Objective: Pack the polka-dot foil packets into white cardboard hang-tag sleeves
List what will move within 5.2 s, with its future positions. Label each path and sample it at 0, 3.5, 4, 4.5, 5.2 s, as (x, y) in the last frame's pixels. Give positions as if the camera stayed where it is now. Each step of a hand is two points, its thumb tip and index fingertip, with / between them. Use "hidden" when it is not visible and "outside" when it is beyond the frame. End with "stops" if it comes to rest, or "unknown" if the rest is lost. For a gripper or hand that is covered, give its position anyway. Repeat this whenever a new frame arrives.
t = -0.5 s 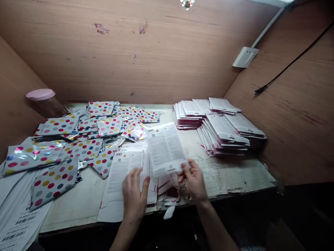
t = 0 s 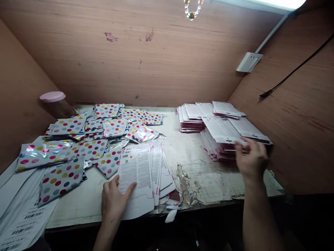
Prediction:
white cardboard hang-tag sleeve: (136, 181) hidden hidden (137, 188) (141, 189)
polka-dot foil packet: hidden (184, 146) (195, 152) (212, 194) (168, 226)
polka-dot foil packet: hidden (178, 125) (189, 134) stops
right hand: (233, 141)/(240, 136) (179, 134)/(181, 130) (191, 168)/(196, 150) (211, 195)/(205, 181) (171, 215)/(158, 203)

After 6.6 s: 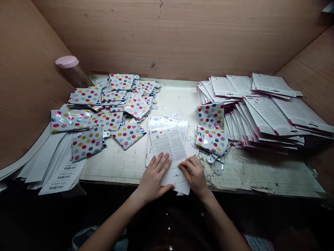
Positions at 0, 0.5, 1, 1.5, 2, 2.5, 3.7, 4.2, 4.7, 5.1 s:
white cardboard hang-tag sleeve: (170, 152) (170, 152) (174, 154) (173, 151) (171, 152) (169, 147) (266, 110) stops
white cardboard hang-tag sleeve: hidden hidden hidden hidden hidden hidden (173, 150) (162, 156) (125, 163) (146, 156)
left hand: (173, 186)/(173, 160) (174, 186)/(173, 161) (170, 191)/(174, 173) (167, 171)/(156, 170) (160, 166)/(152, 160) (159, 160)/(157, 169) (164, 172)/(157, 162) (168, 189)/(164, 181) (119, 177)/(147, 140) (122, 154)/(147, 135)
right hand: (182, 164)/(180, 166) (181, 163)/(181, 166) (191, 199)/(185, 197) (184, 173)/(180, 171) (169, 177)/(171, 163) (171, 172)/(167, 159) (178, 167)/(173, 165) (184, 175)/(180, 175) (203, 159)/(203, 148) (213, 148)/(205, 136)

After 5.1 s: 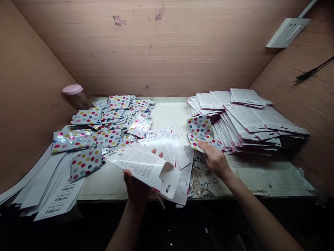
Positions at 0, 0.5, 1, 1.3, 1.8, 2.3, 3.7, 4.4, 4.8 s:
white cardboard hang-tag sleeve: (144, 167) (149, 167) (159, 174) (158, 158) (161, 163) (161, 162) (181, 159) (245, 119) (245, 119)
white cardboard hang-tag sleeve: hidden hidden hidden hidden hidden hidden (153, 150) (161, 149) (165, 163)
polka-dot foil packet: (205, 144) (177, 204) hidden hidden hidden hidden hidden hidden hidden
left hand: (123, 166)/(145, 148) (141, 176)/(158, 150) (149, 173)/(167, 162) (157, 165)/(144, 151) (167, 198)/(167, 172) (166, 199)/(166, 173) (163, 166)/(148, 154) (154, 166)/(146, 161) (167, 197)/(159, 178)
right hand: (205, 155)/(197, 145) (179, 194)/(169, 180) (169, 195)/(159, 183) (180, 177)/(172, 172) (174, 170)/(172, 173) (175, 189)/(175, 194) (203, 170)/(197, 158) (180, 178)/(173, 173) (182, 177)/(177, 170)

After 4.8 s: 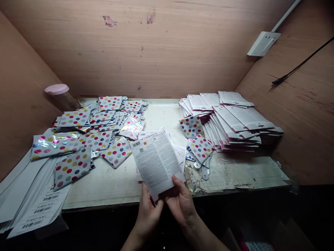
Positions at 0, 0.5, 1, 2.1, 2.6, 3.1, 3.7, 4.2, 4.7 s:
white cardboard hang-tag sleeve: (158, 164) (144, 188) (141, 184) (140, 183) (145, 183) (144, 180) (146, 177) (169, 190) (160, 170)
polka-dot foil packet: (200, 149) (200, 149) (200, 149) (205, 158) (209, 168) (177, 214) (168, 215) hidden hidden
right hand: (174, 176)/(170, 169) (174, 207)/(156, 195) (181, 198)/(175, 199) (206, 175)/(199, 162) (210, 180)/(202, 163) (195, 236)/(176, 222) (186, 216)/(168, 206) unknown

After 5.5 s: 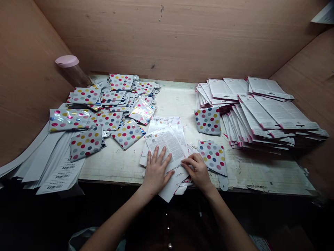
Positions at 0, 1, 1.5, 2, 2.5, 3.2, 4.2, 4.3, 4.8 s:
white cardboard hang-tag sleeve: (167, 155) (170, 155) (168, 152) (168, 150) (165, 149) (299, 116) stops
white cardboard hang-tag sleeve: hidden hidden hidden hidden hidden (160, 138) (156, 174) (149, 164) (157, 160)
polka-dot foil packet: (212, 156) (212, 156) (212, 156) (212, 156) (212, 156) (212, 156) (212, 156) (212, 156) (207, 171)
left hand: (173, 170)/(173, 154) (171, 166)/(175, 153) (172, 175)/(175, 162) (166, 173)/(167, 174) (162, 168)/(157, 176) (152, 147)/(143, 142) (135, 198)/(169, 154) (139, 175)/(164, 147) (143, 161)/(161, 142)
right hand: (185, 162)/(182, 162) (186, 194)/(183, 198) (188, 178)/(182, 170) (178, 174)/(177, 175) (168, 174)/(171, 160) (281, 133)/(286, 118) (187, 178)/(169, 179) (198, 176)/(180, 179) (208, 192)/(208, 170)

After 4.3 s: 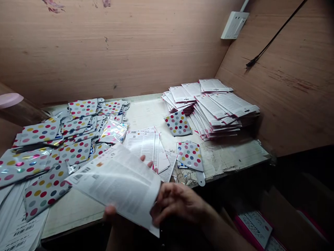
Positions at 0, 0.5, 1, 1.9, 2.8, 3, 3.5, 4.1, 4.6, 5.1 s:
white cardboard hang-tag sleeve: (120, 187) (130, 180) (127, 180) (138, 178) (149, 168) (146, 164) (148, 168) (150, 167) (148, 161) (151, 162)
polka-dot foil packet: (189, 155) (189, 170) (194, 179) (172, 220) hidden hidden hidden hidden hidden hidden
left hand: (107, 204)/(138, 163) (110, 187)/(134, 159) (112, 185)/(133, 157) (110, 185)/(152, 157) (136, 154)/(133, 151) (134, 152)/(121, 144) (164, 191)/(158, 166) (165, 203)/(158, 170) (150, 184)/(149, 181) (145, 179)/(139, 192)
right hand: (171, 180)/(157, 190) (194, 190)/(188, 169) (205, 191)/(191, 178) (183, 227)/(167, 220) (171, 202)/(159, 193) (173, 182)/(164, 177) (163, 172)/(163, 175) (175, 203)/(174, 207) (162, 178)/(164, 180) (180, 173)/(181, 168)

